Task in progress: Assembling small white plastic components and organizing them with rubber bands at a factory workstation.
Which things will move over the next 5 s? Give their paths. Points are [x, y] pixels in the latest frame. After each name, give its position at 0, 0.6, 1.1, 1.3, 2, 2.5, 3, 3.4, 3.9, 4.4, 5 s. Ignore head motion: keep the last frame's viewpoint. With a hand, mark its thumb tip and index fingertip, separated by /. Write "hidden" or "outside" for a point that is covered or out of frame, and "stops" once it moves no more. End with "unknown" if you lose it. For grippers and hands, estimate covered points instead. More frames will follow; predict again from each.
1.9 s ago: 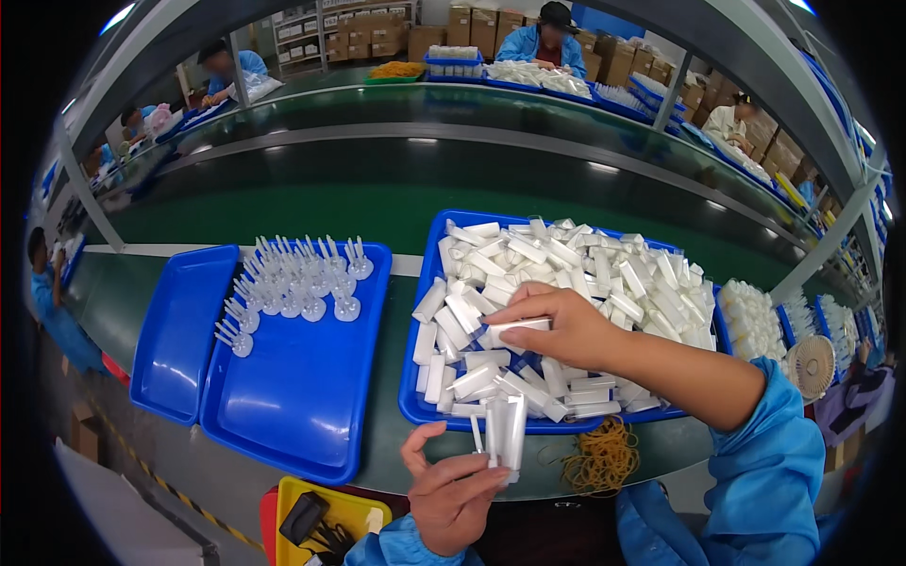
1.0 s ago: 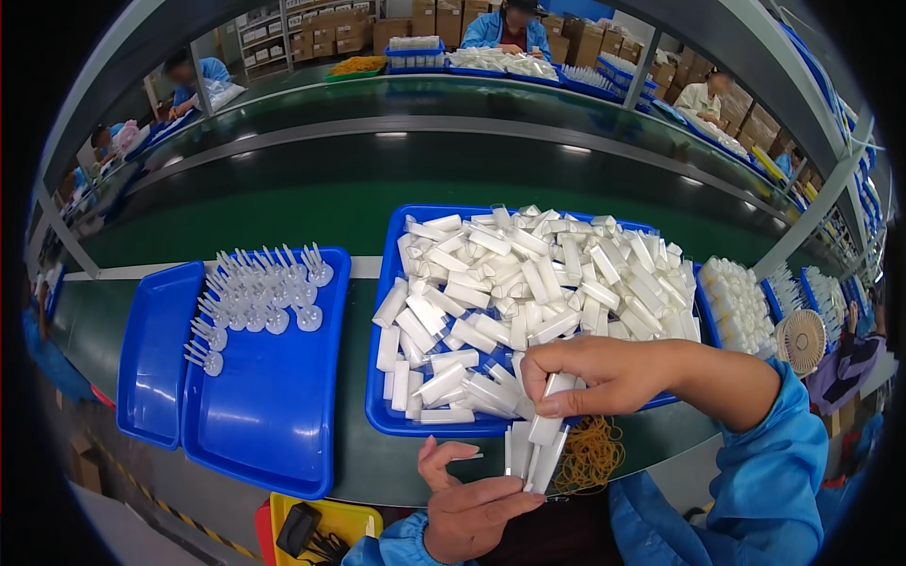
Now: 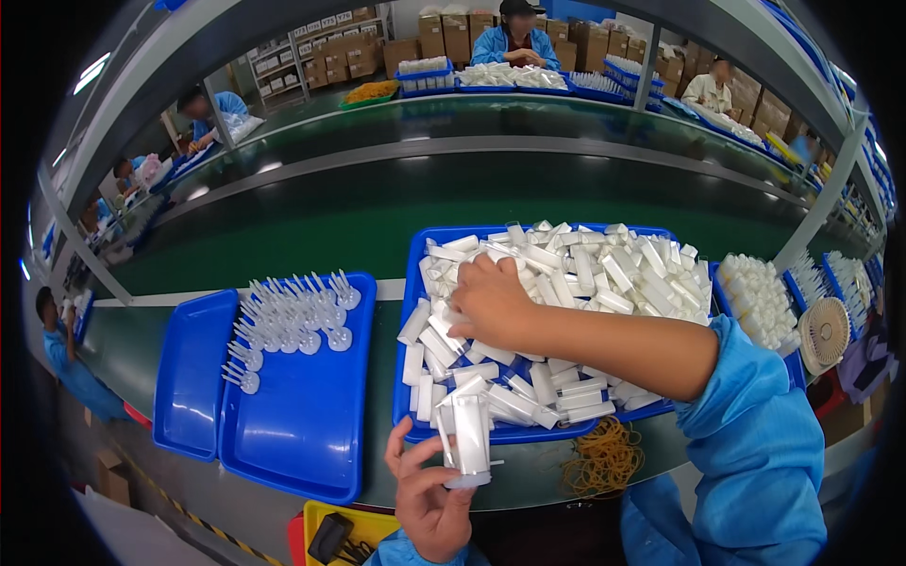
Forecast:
clear plastic pronged holder: [466, 464] [533, 476] [554, 496] [566, 503] [576, 507] [578, 524] [509, 534] [480, 508] [506, 492] [504, 489] [542, 499]
white wedge-shaped plastic piece: hidden [527, 405] [569, 423] [592, 428] [589, 479] hidden hidden hidden hidden hidden hidden
yellow rubber band: hidden hidden hidden hidden hidden hidden hidden hidden [558, 493] [550, 485] [539, 459]
left hand: [476, 480]/[456, 474] [530, 493]/[524, 486] [554, 516]/[546, 504] [561, 520]/[558, 511] [579, 515]/[546, 472] [594, 533]/[593, 498] [534, 542]/[537, 535] [522, 522]/[500, 472] [546, 513]/[531, 487] [545, 497]/[529, 480] [552, 503]/[489, 422]
right hand: [455, 330]/[462, 311] [537, 411]/[529, 394] [579, 435]/[561, 429] [590, 437]/[576, 430] [584, 496]/[578, 487] outside/[561, 545] [571, 469]/[564, 455] [545, 457]/[540, 447] [561, 488]/[565, 483] [553, 526]/[562, 484] [614, 532]/[553, 469]

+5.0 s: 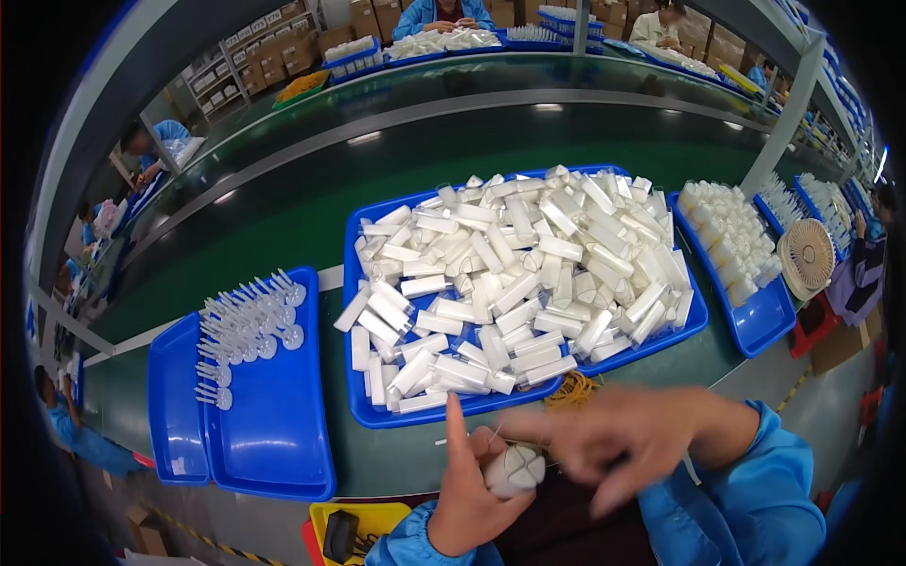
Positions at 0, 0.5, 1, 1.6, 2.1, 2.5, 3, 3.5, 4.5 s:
clear plastic pronged holder: [514, 473] [515, 460] [564, 430] [621, 411] [761, 300] hidden hidden hidden hidden
clear plastic pronged holder: [219, 398] [219, 398] [219, 398] hidden hidden hidden [244, 404] [349, 448] [509, 454]
yellow rubber band: [498, 432] [528, 425] [554, 428] hidden hidden hidden hidden hidden hidden
left hand: [529, 474]/[442, 398] [545, 459]/[421, 397] [562, 457]/[484, 392] [646, 468]/[546, 375] [415, 458]/[318, 429] [256, 414]/[248, 399] [248, 404]/[239, 400] [373, 459]/[354, 449] [512, 476]/[499, 460]
right hand: [586, 509]/[509, 443] [556, 452]/[513, 405] [580, 455]/[588, 405] [623, 469]/[633, 447] [760, 299]/[769, 286] [779, 294]/[785, 277] [439, 313]/[416, 285] [372, 309]/[374, 296] [547, 402]/[548, 381]

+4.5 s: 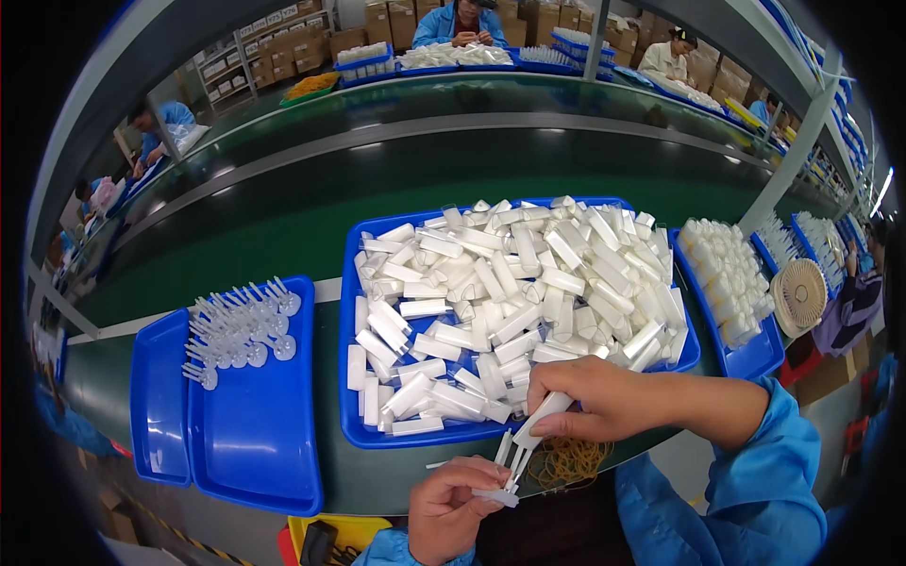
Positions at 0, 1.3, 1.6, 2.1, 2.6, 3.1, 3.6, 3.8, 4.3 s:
clear plastic pronged holder: [503, 484] [410, 475] [456, 475] [458, 495] [479, 508] [456, 519] [374, 475] [378, 482] [395, 485]
white wedge-shaped plastic piece: [542, 420] [434, 432] [494, 442] [512, 467] [529, 491] hidden hidden hidden hidden
white wedge-shaped plastic piece: hidden hidden [464, 389] [488, 406] [519, 450] [482, 486] [400, 431] [408, 430] [443, 438]
left hand: [502, 503]/[489, 487] [419, 476]/[404, 461] [463, 480]/[461, 474] [466, 503]/[467, 492] [487, 523]/[490, 528] [481, 523]/[461, 507] [422, 483]/[395, 474] [415, 486]/[395, 472] [436, 481]/[420, 474]
right hand: [539, 434]/[540, 412] [430, 330]/[422, 323] [476, 400]/[462, 388] [498, 426]/[478, 415] [533, 458]/[526, 461] [508, 496]/[503, 501] [393, 364]/[367, 305] [409, 302]/[394, 279] [445, 324]/[437, 314]

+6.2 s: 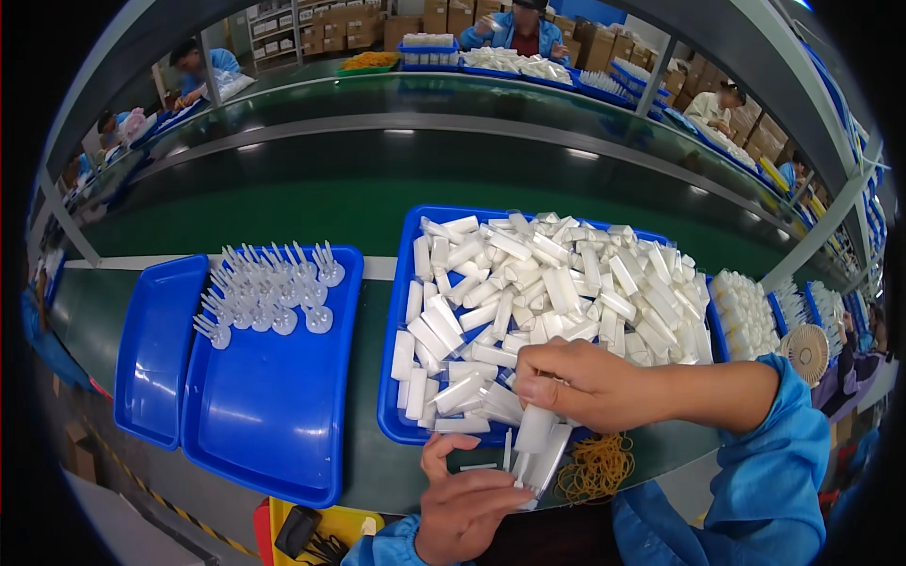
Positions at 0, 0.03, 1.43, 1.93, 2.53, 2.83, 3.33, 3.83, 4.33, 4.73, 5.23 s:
clear plastic pronged holder: [524, 485] [523, 488] [526, 483] [536, 505] [574, 529] [581, 557] [569, 561] [547, 511] [536, 492] [554, 511] [544, 510]
white wedge-shaped plastic piece: [537, 423] [537, 430] [540, 454] hidden hidden hidden hidden hidden hidden hidden hidden
white wedge-shaped plastic piece: hidden hidden [524, 397] [579, 428] [585, 508] hidden hidden hidden hidden hidden hidden
yellow rubber band: hidden hidden hidden hidden hidden hidden hidden [599, 431] [590, 467] [587, 450] [586, 490]
left hand: [522, 499]/[517, 494] [522, 502]/[513, 494] [519, 498]/[513, 490] [526, 525]/[527, 503] [568, 533]/[524, 478] outside/[534, 463] outside/[582, 546] [586, 532]/[569, 507] [571, 526]/[562, 499] [578, 523]/[539, 426] [579, 509]/[495, 427]
right hand: [520, 388]/[533, 397] [521, 392]/[533, 402] [538, 407]/[522, 406] [586, 444]/[568, 455] [598, 519]/[561, 520] [609, 563]/[573, 555] outside/[555, 560] [606, 433]/[618, 427] [605, 478]/[611, 466] [708, 413]/[603, 421] [637, 489]/[604, 456]

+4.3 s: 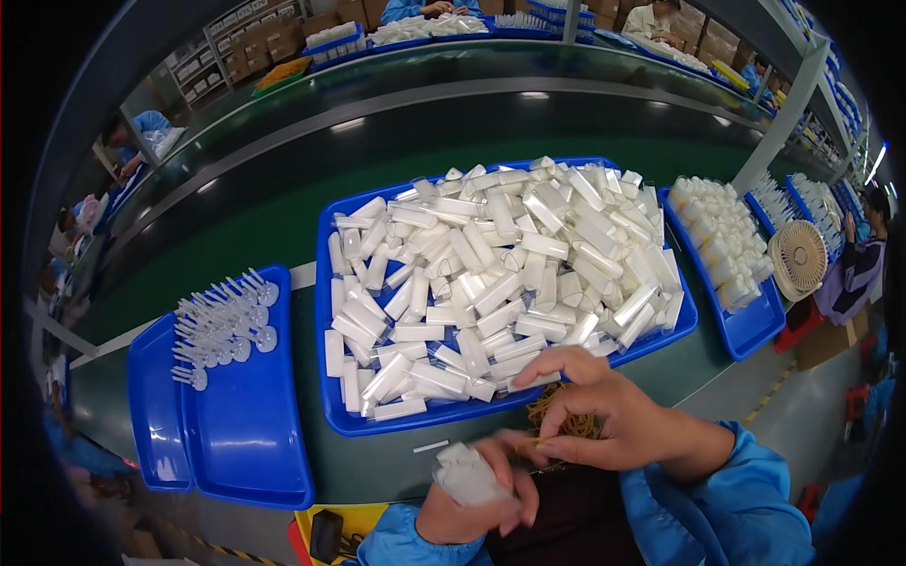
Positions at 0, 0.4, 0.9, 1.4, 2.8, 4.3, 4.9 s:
clear plastic pronged holder: [470, 477] [504, 491] [483, 494] [549, 478] [755, 275] hidden hidden
clear plastic pronged holder: [194, 378] [194, 378] [194, 378] [194, 378] hidden [527, 475] [529, 468]
white wedge-shaped plastic piece: hidden hidden hidden hidden hidden [568, 347] [557, 398]
yellow rubber band: [527, 443] [510, 428] [522, 471] [543, 482] hidden hidden hidden
left hand: [517, 509]/[502, 481] [540, 499]/[466, 404] [532, 486]/[406, 417] [564, 516]/[504, 411] [199, 388]/[185, 366] [522, 488]/[521, 482] [528, 478]/[531, 479]
right hand: [546, 453]/[555, 438] [639, 377]/[515, 395] [584, 464]/[530, 434] [559, 509]/[550, 479] [754, 274]/[760, 268] [526, 334]/[534, 324] [549, 384]/[553, 375]

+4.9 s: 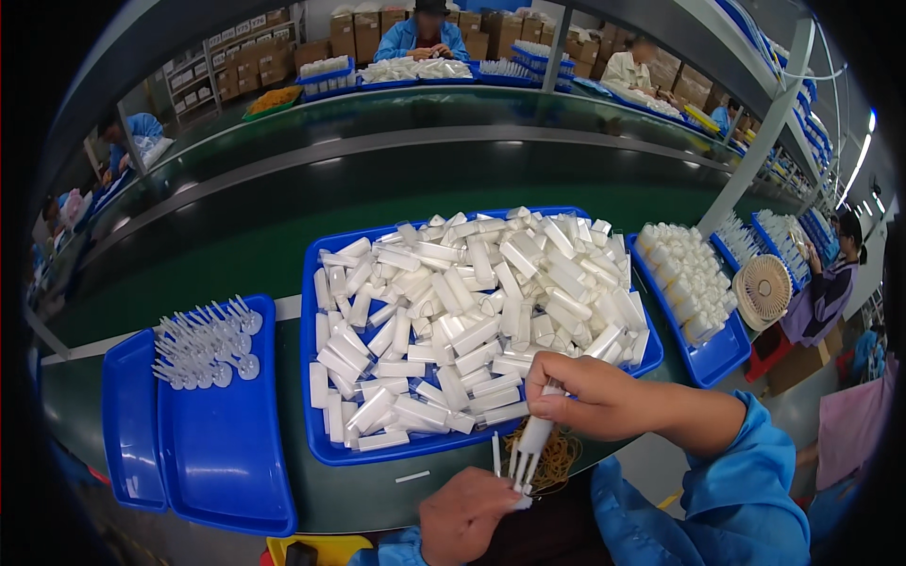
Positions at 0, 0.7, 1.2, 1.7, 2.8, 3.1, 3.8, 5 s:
clear plastic pronged holder: [515, 487] [450, 490] [484, 474] [493, 483] [423, 480] [460, 477] [497, 500] [400, 467]
white wedge-shaped plastic piece: [539, 423] [453, 456] [499, 447] [513, 460] hidden hidden hidden hidden
white wedge-shaped plastic piece: hidden hidden [470, 383] [496, 414] [429, 446] [475, 446] hidden hidden
white wedge-shaped plastic piece: hidden hidden hidden hidden [384, 341] [443, 401] [504, 444] [391, 432]
left hand: [513, 499]/[516, 498] [464, 501]/[441, 493] [491, 491]/[492, 485] [495, 495]/[501, 491] [433, 485]/[427, 482] [465, 491]/[464, 486] [489, 519]/[506, 525] [408, 476]/[393, 475]
right hand: [531, 409]/[534, 403] [475, 348]/[446, 323] [455, 372]/[423, 344] [491, 394]/[491, 390] [416, 352]/[404, 352] [460, 407]/[448, 403] [506, 463]/[497, 453] [379, 315]/[351, 305]

